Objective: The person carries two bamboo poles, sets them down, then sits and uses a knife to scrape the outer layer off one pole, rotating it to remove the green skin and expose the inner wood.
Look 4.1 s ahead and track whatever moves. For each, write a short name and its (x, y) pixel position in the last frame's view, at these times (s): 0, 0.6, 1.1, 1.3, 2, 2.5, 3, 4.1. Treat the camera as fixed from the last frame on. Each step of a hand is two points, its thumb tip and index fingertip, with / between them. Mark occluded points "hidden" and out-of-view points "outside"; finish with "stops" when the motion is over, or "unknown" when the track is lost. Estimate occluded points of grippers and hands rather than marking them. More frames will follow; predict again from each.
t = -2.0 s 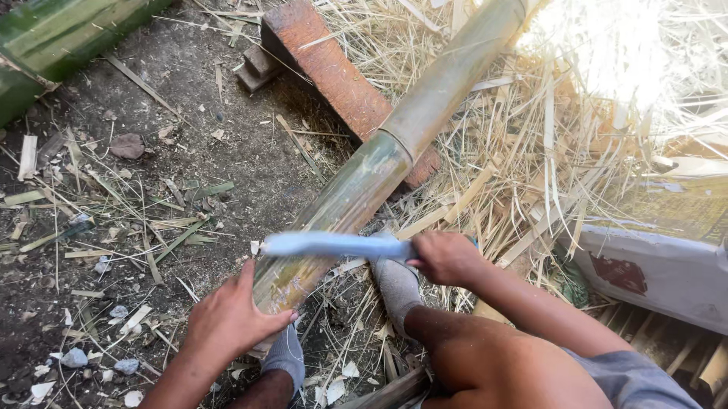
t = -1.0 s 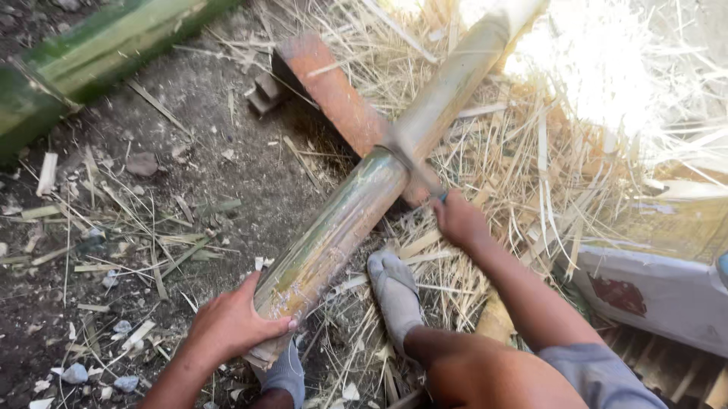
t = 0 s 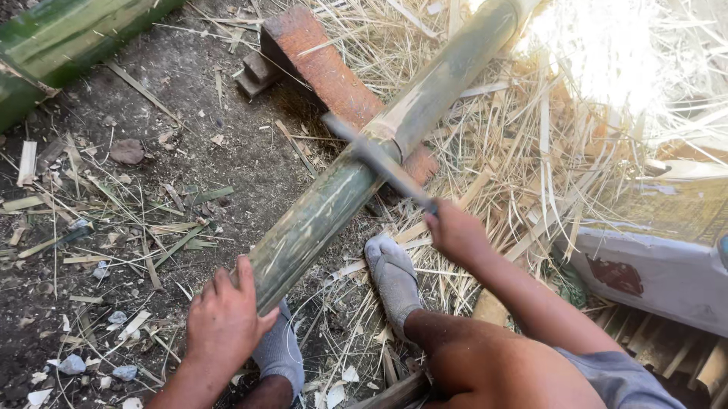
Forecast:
partly scraped bamboo pole: (384, 142) (388, 137) (384, 138) (386, 137) (382, 146) (377, 147) (370, 150) (317, 183)
long knife with blue handle: (389, 168) (426, 120) (363, 181) (415, 121) (399, 137) (371, 142) (331, 212) (389, 144)
left hand: (278, 314)/(241, 256) (286, 314)/(245, 260) (290, 316)/(247, 260) (291, 316)/(250, 262) (291, 320)/(253, 267) (283, 326)/(249, 271) (265, 337)/(234, 279) (260, 285)/(214, 229)
right hand: (432, 215)/(440, 211) (433, 182)/(446, 190) (412, 208)/(426, 206) (427, 177)/(442, 182) (418, 187)/(432, 194) (417, 184)/(433, 185) (397, 218)/(409, 212) (419, 190)/(438, 187)

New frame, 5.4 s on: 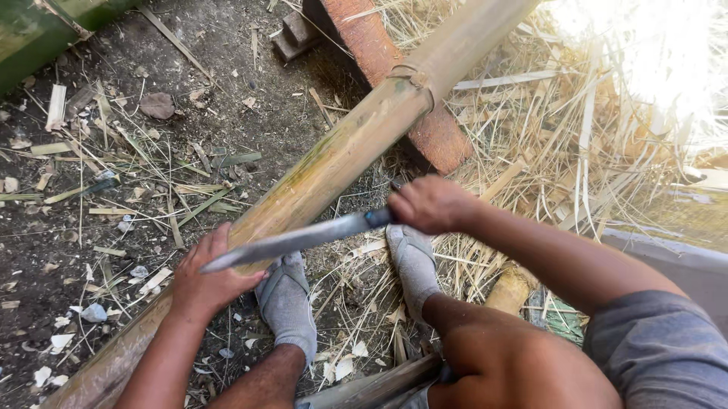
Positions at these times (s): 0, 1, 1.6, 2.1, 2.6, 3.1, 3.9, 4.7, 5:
partly scraped bamboo pole: (324, 173) (327, 168) (322, 177) (332, 166) (326, 176) (323, 193) (327, 192) stops
long knife with blue handle: (313, 235) (381, 95) (370, 116) (459, 61) (515, 51) (317, 265) (339, 214) (343, 222) (366, 151)
left hand: (265, 277)/(222, 222) (276, 265)/(234, 216) (280, 264)/(239, 215) (277, 264)/(236, 216) (266, 283)/(225, 228) (258, 308)/(218, 253) (272, 298)/(236, 244) stops
right hand: (406, 185)/(416, 186) (436, 160)/(443, 161) (441, 153)/(450, 153) (463, 119)/(479, 121) (522, 119)/(539, 126) (397, 226)/(402, 216) (429, 186)/(439, 187) (437, 193)/(446, 191) (442, 177)/(454, 175)

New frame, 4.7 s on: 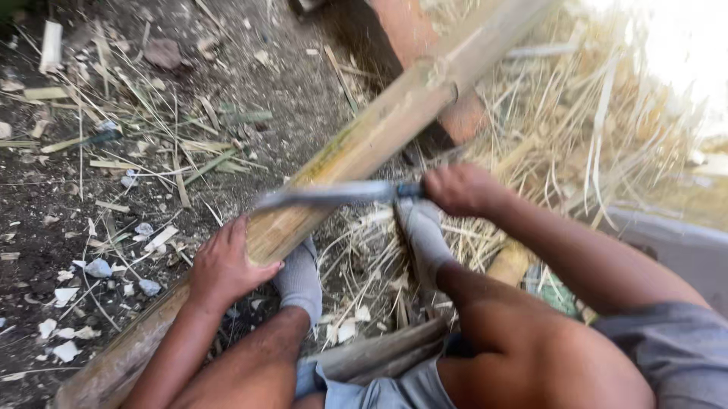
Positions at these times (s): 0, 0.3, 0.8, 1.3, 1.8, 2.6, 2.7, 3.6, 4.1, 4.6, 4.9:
partly scraped bamboo pole: (339, 165) (340, 165) (344, 158) (336, 157) (339, 148) (350, 169) (352, 170) (357, 159) (364, 164) stops
long knife with blue handle: (350, 193) (377, 121) (342, 183) (407, 75) (429, 52) (489, 106) (482, 107) (369, 186) (374, 185) (429, 107) (478, 78)
left hand: (279, 267)/(242, 212) (279, 269)/(239, 215) (291, 255)/(251, 197) (290, 249)/(253, 197) (287, 248)/(250, 195) (292, 272)/(260, 209) (289, 268)/(256, 206) (290, 259)/(260, 201) (300, 261)/(269, 209) stops
right hand: (448, 168)/(456, 166) (454, 152)/(467, 150) (433, 175)/(440, 172) (440, 158)/(449, 157) (462, 125)/(474, 128) (506, 170)/(520, 159) (490, 171)/(505, 167) (444, 188)/(451, 187) (435, 202)/(447, 199) (452, 172)/(465, 171) (483, 141)/(495, 151)

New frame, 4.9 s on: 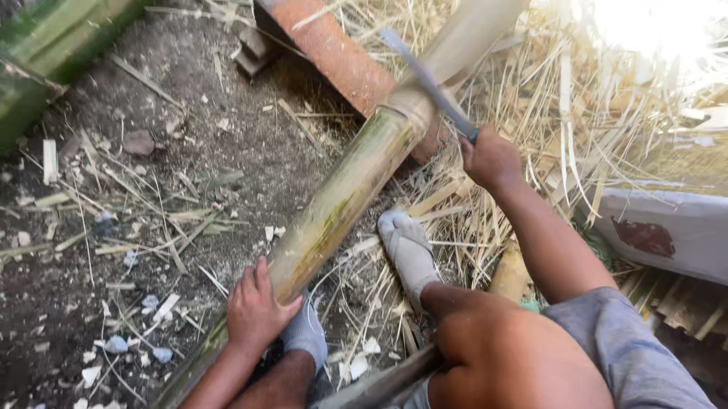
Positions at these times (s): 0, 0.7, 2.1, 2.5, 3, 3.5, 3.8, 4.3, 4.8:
long knife with blue handle: (435, 91) (368, 199) (358, 190) (361, 198) (492, 66) (406, 117) (391, 133) (520, 87) (420, 141)
left hand: (301, 301)/(260, 256) (296, 298)/(257, 253) (293, 291)/(253, 239) (291, 292)/(253, 237) (292, 294)/(254, 241) (296, 298)/(258, 246) (292, 298)/(253, 246) (291, 300)/(256, 243) (301, 307)/(262, 251)
right hand: (456, 149)/(472, 156) (434, 209)/(443, 208) (428, 182)/(440, 177) (430, 175)/(441, 180) (472, 126)/(485, 139) (449, 160)/(469, 159) (448, 165)/(465, 164) (501, 141)/(508, 152) (455, 190)/(465, 186)

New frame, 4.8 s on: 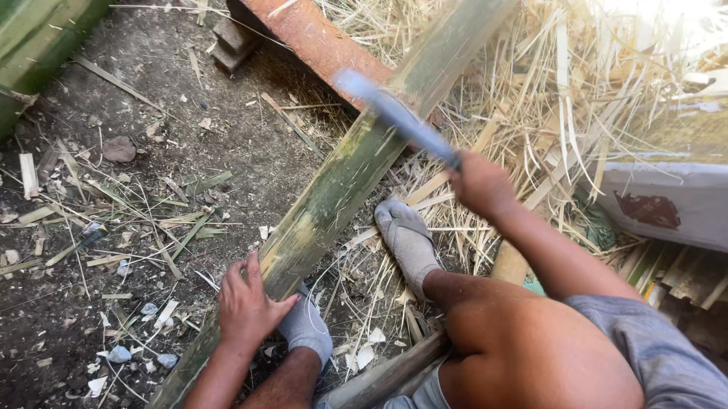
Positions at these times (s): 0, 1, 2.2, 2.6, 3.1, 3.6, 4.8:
partly scraped bamboo pole: (332, 191) (338, 185) (331, 169) (330, 168) (328, 165) (319, 170) (341, 189)
long knife with blue handle: (407, 123) (406, 103) (466, 38) (389, 91) (488, 96) (440, 138) (467, 79)
left hand: (296, 302)/(251, 249) (295, 291)/(252, 238) (285, 282)/(253, 224) (280, 279)/(253, 226) (278, 278)/(254, 229) (286, 285)/(234, 239) (311, 296)/(267, 250)
right hand: (446, 172)/(457, 168) (431, 171)/(449, 170) (456, 108)/(469, 118) (425, 147)/(442, 147) (476, 148)/(485, 157) (462, 182)/(481, 176) (469, 134)/(478, 144)

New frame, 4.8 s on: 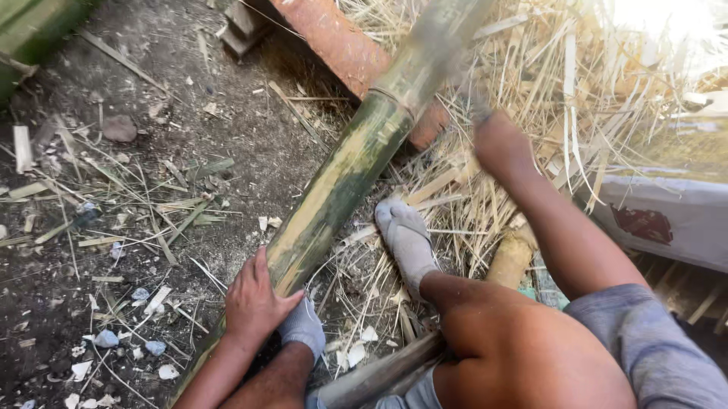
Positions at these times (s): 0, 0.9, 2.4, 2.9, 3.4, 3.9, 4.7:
partly scraped bamboo pole: (339, 186) (329, 186) (332, 171) (324, 166) (335, 178) (340, 167) (339, 161)
long knife with blue handle: (472, 85) (360, 158) (356, 106) (447, 84) (391, 104) (348, 186) (341, 203)
left hand: (302, 293)/(260, 243) (297, 287)/(254, 234) (285, 286)/(249, 230) (278, 280)/(236, 228) (288, 280)/(248, 230) (291, 277)/(251, 225) (289, 273)/(246, 217)
right hand: (471, 140)/(479, 151) (429, 160)/(443, 156) (417, 142)/(430, 138) (480, 131)/(496, 126) (420, 170)/(430, 171) (422, 165)/(433, 163) (417, 169)/(424, 168)

